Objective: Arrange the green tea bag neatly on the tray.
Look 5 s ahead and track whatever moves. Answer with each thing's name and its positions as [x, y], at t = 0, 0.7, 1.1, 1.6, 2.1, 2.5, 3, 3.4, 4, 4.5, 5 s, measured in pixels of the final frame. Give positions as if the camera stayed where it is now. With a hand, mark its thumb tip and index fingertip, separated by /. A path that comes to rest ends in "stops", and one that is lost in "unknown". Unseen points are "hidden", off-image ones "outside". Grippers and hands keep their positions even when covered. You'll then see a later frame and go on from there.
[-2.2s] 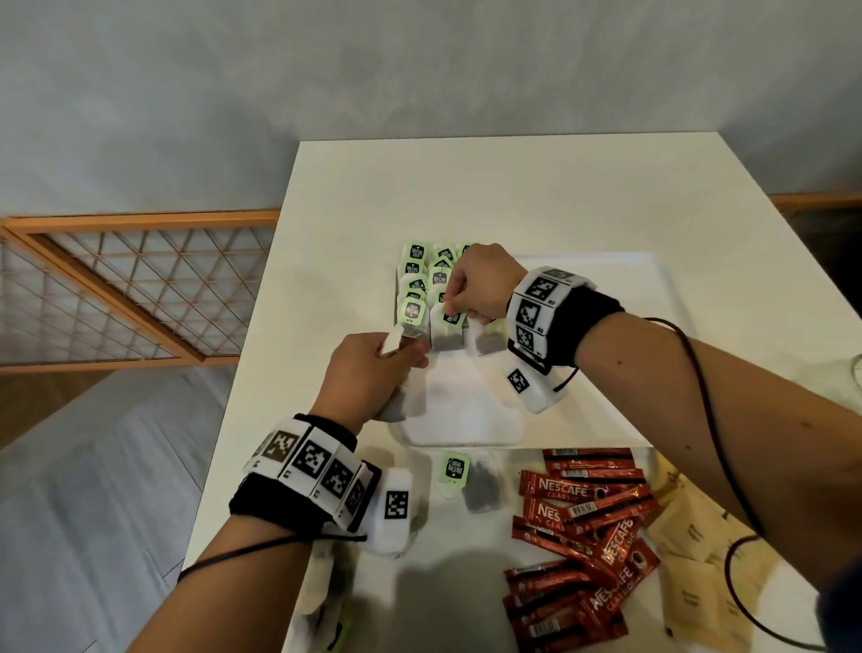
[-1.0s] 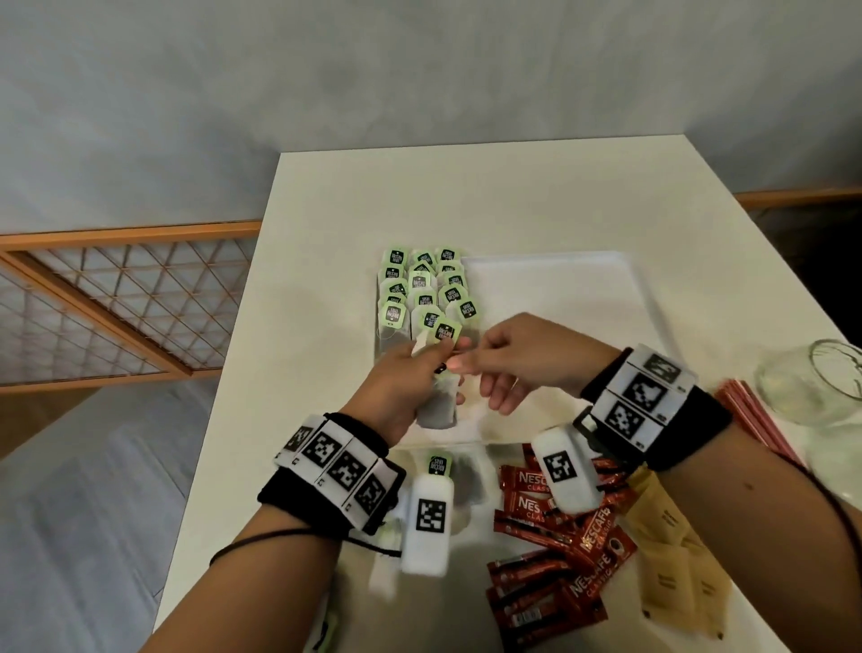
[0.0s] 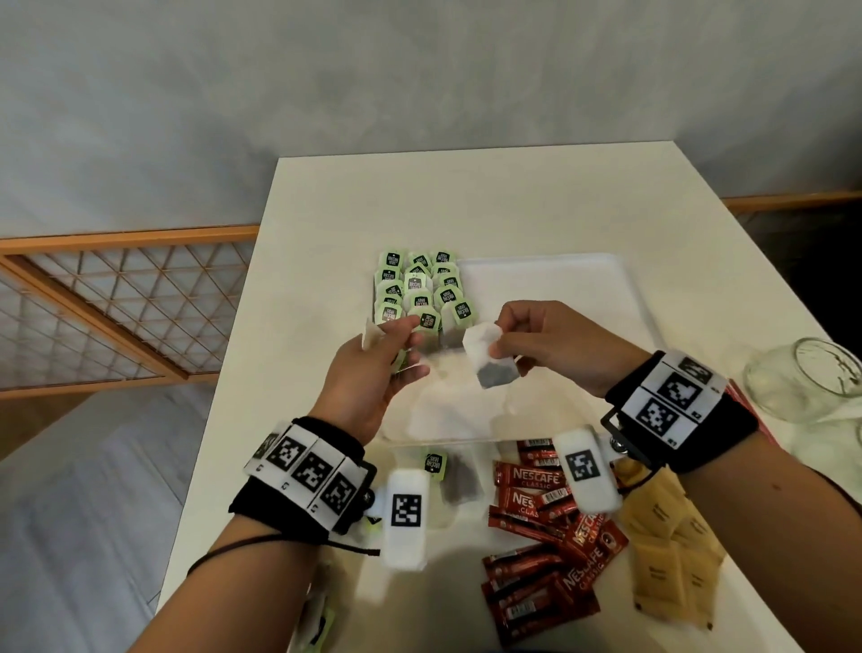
green-tagged tea bag: [490, 355] [469, 347] [453, 349] [441, 358] [455, 341] [445, 354] [397, 370] [390, 338] stops
green-tagged tea bag: [376, 338] [419, 338] [408, 335] [404, 336] [402, 338] [401, 342] [328, 354] [336, 347] [442, 355] [458, 358] [469, 357]
left hand: [409, 320]/[422, 323] [459, 332]/[459, 336] [440, 327]/[440, 340] [436, 334]/[434, 350] [435, 330]/[436, 336] [432, 336]/[433, 343] [329, 335]/[343, 339] [350, 348]/[360, 341] [441, 333]/[461, 343] [451, 343]/[466, 346] [448, 331]/[470, 345]
right hand: [490, 352]/[503, 347] [467, 344]/[476, 342] [495, 342]/[476, 313] [484, 338]/[467, 344] [454, 328]/[471, 331] [446, 324]/[444, 328] [399, 347]/[401, 349] [387, 321]/[390, 324] [452, 364]/[456, 351] [474, 346]/[469, 342] [471, 339]/[469, 337]

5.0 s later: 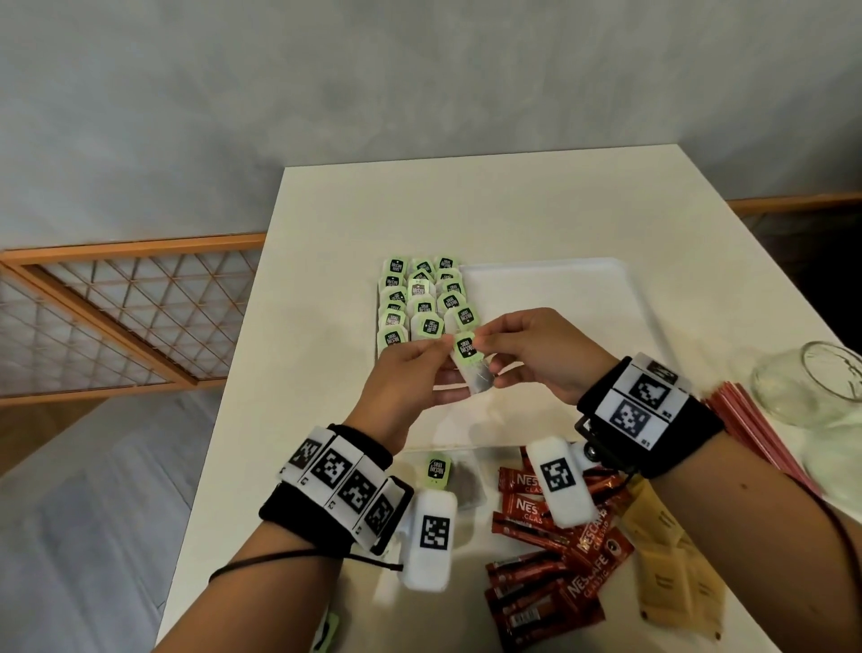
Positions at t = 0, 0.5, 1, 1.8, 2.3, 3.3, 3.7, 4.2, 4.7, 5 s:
green-tagged tea bag: [471, 362] [463, 393] [428, 344] stops
green-tagged tea bag: [461, 481] [461, 481] [461, 481] [461, 481] [463, 514] [473, 504] [466, 516] [487, 479] [484, 490] [502, 471]
green-tagged tea bag: hidden hidden hidden hidden hidden [379, 488] [382, 491] [401, 455] [422, 435] [421, 445]
left hand: [451, 337]/[473, 350] [393, 329]/[396, 328] [410, 356]/[390, 353] [403, 375]/[390, 369] [456, 511]/[453, 502] [375, 517]/[367, 498] [403, 507]/[401, 507] [419, 474]/[421, 446] [458, 453]/[455, 431] [464, 469]/[461, 451]
right hand: [473, 344]/[472, 342] [464, 376]/[464, 372] [438, 329]/[436, 324] [485, 347]/[490, 338] [478, 509]/[471, 506] [462, 512]/[471, 488] [464, 526]/[448, 483] [475, 478]/[479, 449] [462, 495]/[456, 457] [514, 476]/[503, 449]

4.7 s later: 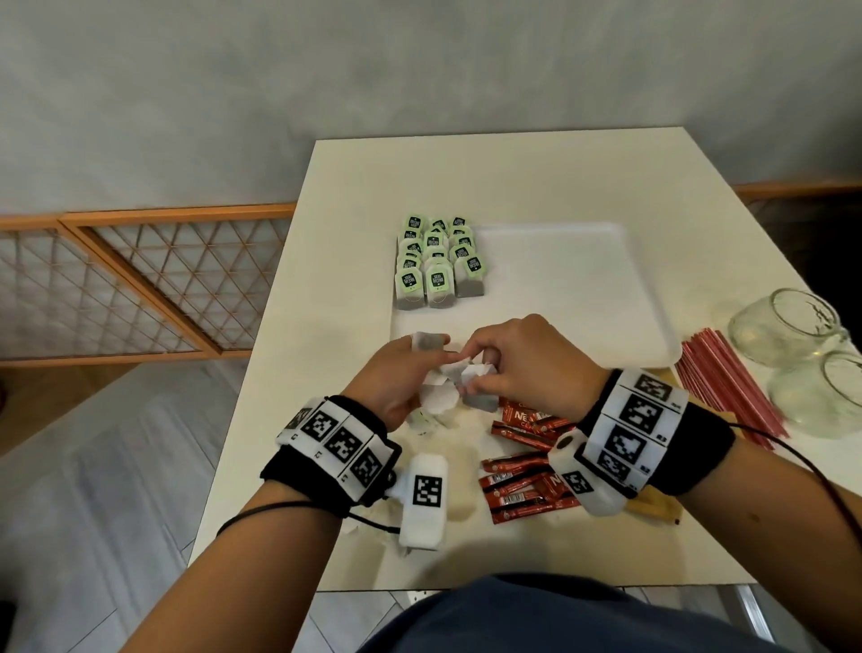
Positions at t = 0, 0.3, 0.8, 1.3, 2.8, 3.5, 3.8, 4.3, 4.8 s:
green-tagged tea bag: [480, 384] [496, 369] [479, 362] [470, 348] hidden [470, 266] stops
green-tagged tea bag: [430, 343] [429, 343] [441, 336] [432, 329] [436, 293] [460, 298] [469, 322] [471, 321] [527, 311]
left hand: [460, 357]/[458, 344] [463, 362]/[462, 351] [472, 346]/[471, 346] [460, 332]/[455, 337] [464, 307]/[463, 300] [465, 286]/[476, 311] [463, 317]/[464, 313] [466, 310]/[464, 312] [425, 332]/[429, 312]
right hand: [461, 385]/[457, 358] [505, 371]/[497, 352] [501, 373]/[466, 344] [501, 328]/[499, 328] [445, 273]/[448, 268] [483, 306]/[495, 298] [498, 304]/[489, 291] [490, 317]/[475, 319] [523, 297]/[532, 302]

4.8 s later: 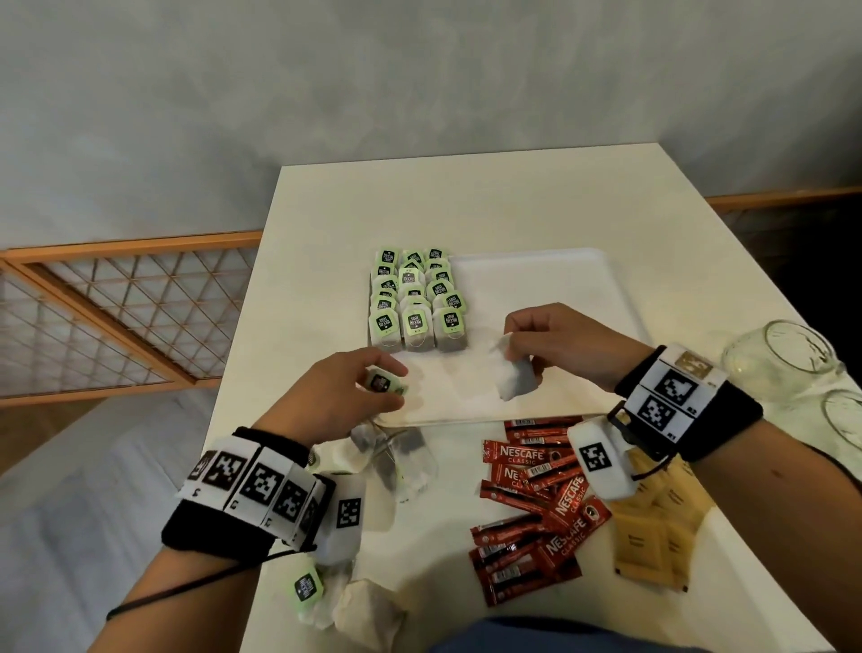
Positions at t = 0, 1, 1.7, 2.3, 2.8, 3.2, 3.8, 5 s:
green-tagged tea bag: [513, 369] [468, 368] [447, 360] [446, 374] [403, 378] [377, 340] [378, 320] [378, 320]
green-tagged tea bag: hidden [428, 398] [412, 395] [412, 403] [343, 376] [343, 372] [378, 359] [459, 349]
left hand: [403, 394]/[407, 371] [465, 346]/[463, 349] [435, 338]/[440, 347] [439, 347]/[447, 346] [339, 325]/[353, 322] [336, 325]/[352, 324] [367, 334]/[386, 330] [456, 342]/[452, 351]
right hand: [508, 350]/[519, 359] [477, 386]/[465, 370] [467, 340]/[459, 333] [454, 353]/[458, 349] [408, 371]/[410, 365] [384, 334]/[390, 330] [393, 307]/[406, 302] [486, 370]/[471, 322]

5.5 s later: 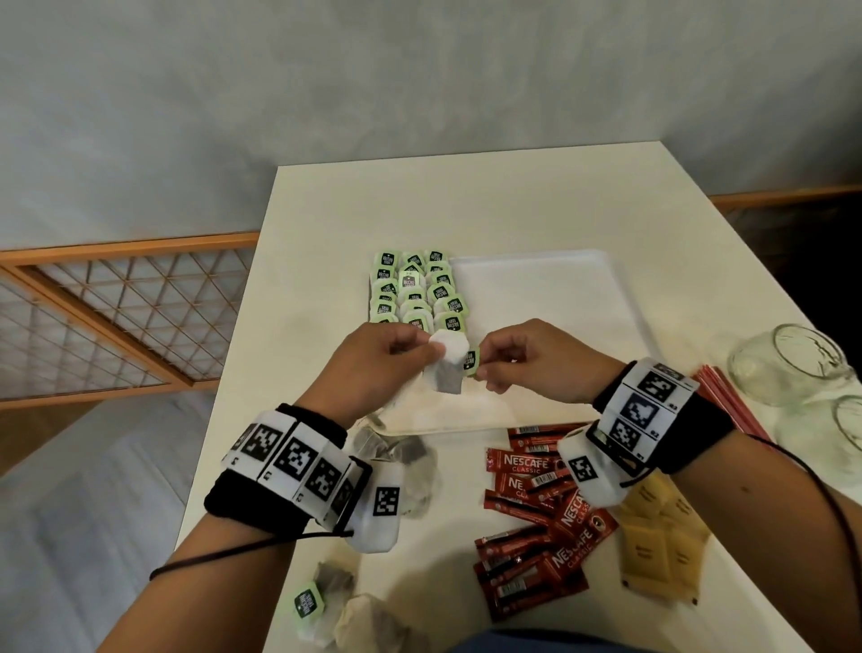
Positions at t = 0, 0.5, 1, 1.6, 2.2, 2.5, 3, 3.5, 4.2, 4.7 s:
green-tagged tea bag: [450, 359] [448, 351] [444, 359] [421, 355] hidden hidden hidden hidden [420, 346] [420, 346]
green-tagged tea bag: hidden hidden hidden [368, 372] [400, 363] [439, 346] [443, 347] [447, 349] [470, 363] [452, 346]
left hand: [440, 343]/[435, 360] [433, 333]/[439, 341] [434, 343]/[434, 349] [367, 330]/[381, 324] [395, 338]/[411, 329] [431, 315]/[441, 331] [439, 329]/[438, 336] [432, 335]/[440, 342] [400, 309]/[406, 327] [398, 331]/[397, 340]
right hand: [480, 374]/[481, 378] [462, 350]/[461, 363] [459, 344]/[450, 319] [425, 348]/[424, 340] [409, 374]/[395, 340] [441, 341]/[448, 342] [452, 355]/[454, 328] [457, 338]/[459, 318] [469, 356]/[472, 352] [456, 340]/[463, 331]

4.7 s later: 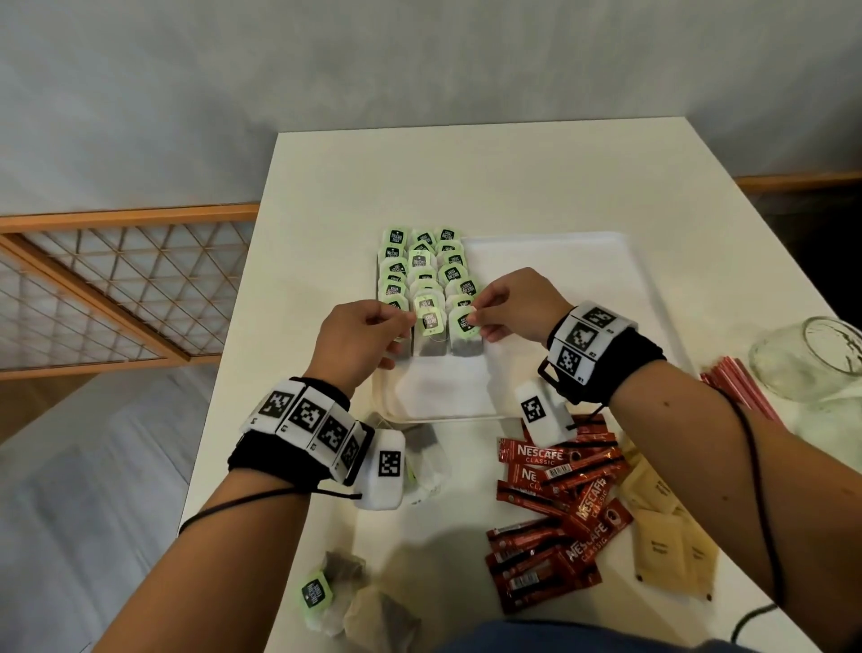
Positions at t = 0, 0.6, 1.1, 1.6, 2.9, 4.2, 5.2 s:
green-tagged tea bag: [423, 458] [423, 458] [459, 504] [471, 506] [472, 505] hidden [504, 378]
green-tagged tea bag: hidden [402, 463] [419, 496] [409, 498] [424, 503] [458, 429] [453, 415]
left hand: [409, 314]/[408, 323] [426, 477]/[381, 432] [426, 487]/[413, 470] [421, 481]/[407, 470] [424, 485]/[420, 464] [473, 381]/[485, 382] [477, 364]/[468, 361]
right hand: [469, 324]/[476, 315] [453, 463]/[441, 424] [466, 499]/[468, 472] [462, 521]/[462, 482] [465, 505]/[467, 460] [477, 424]/[481, 374] [510, 377]/[504, 371]

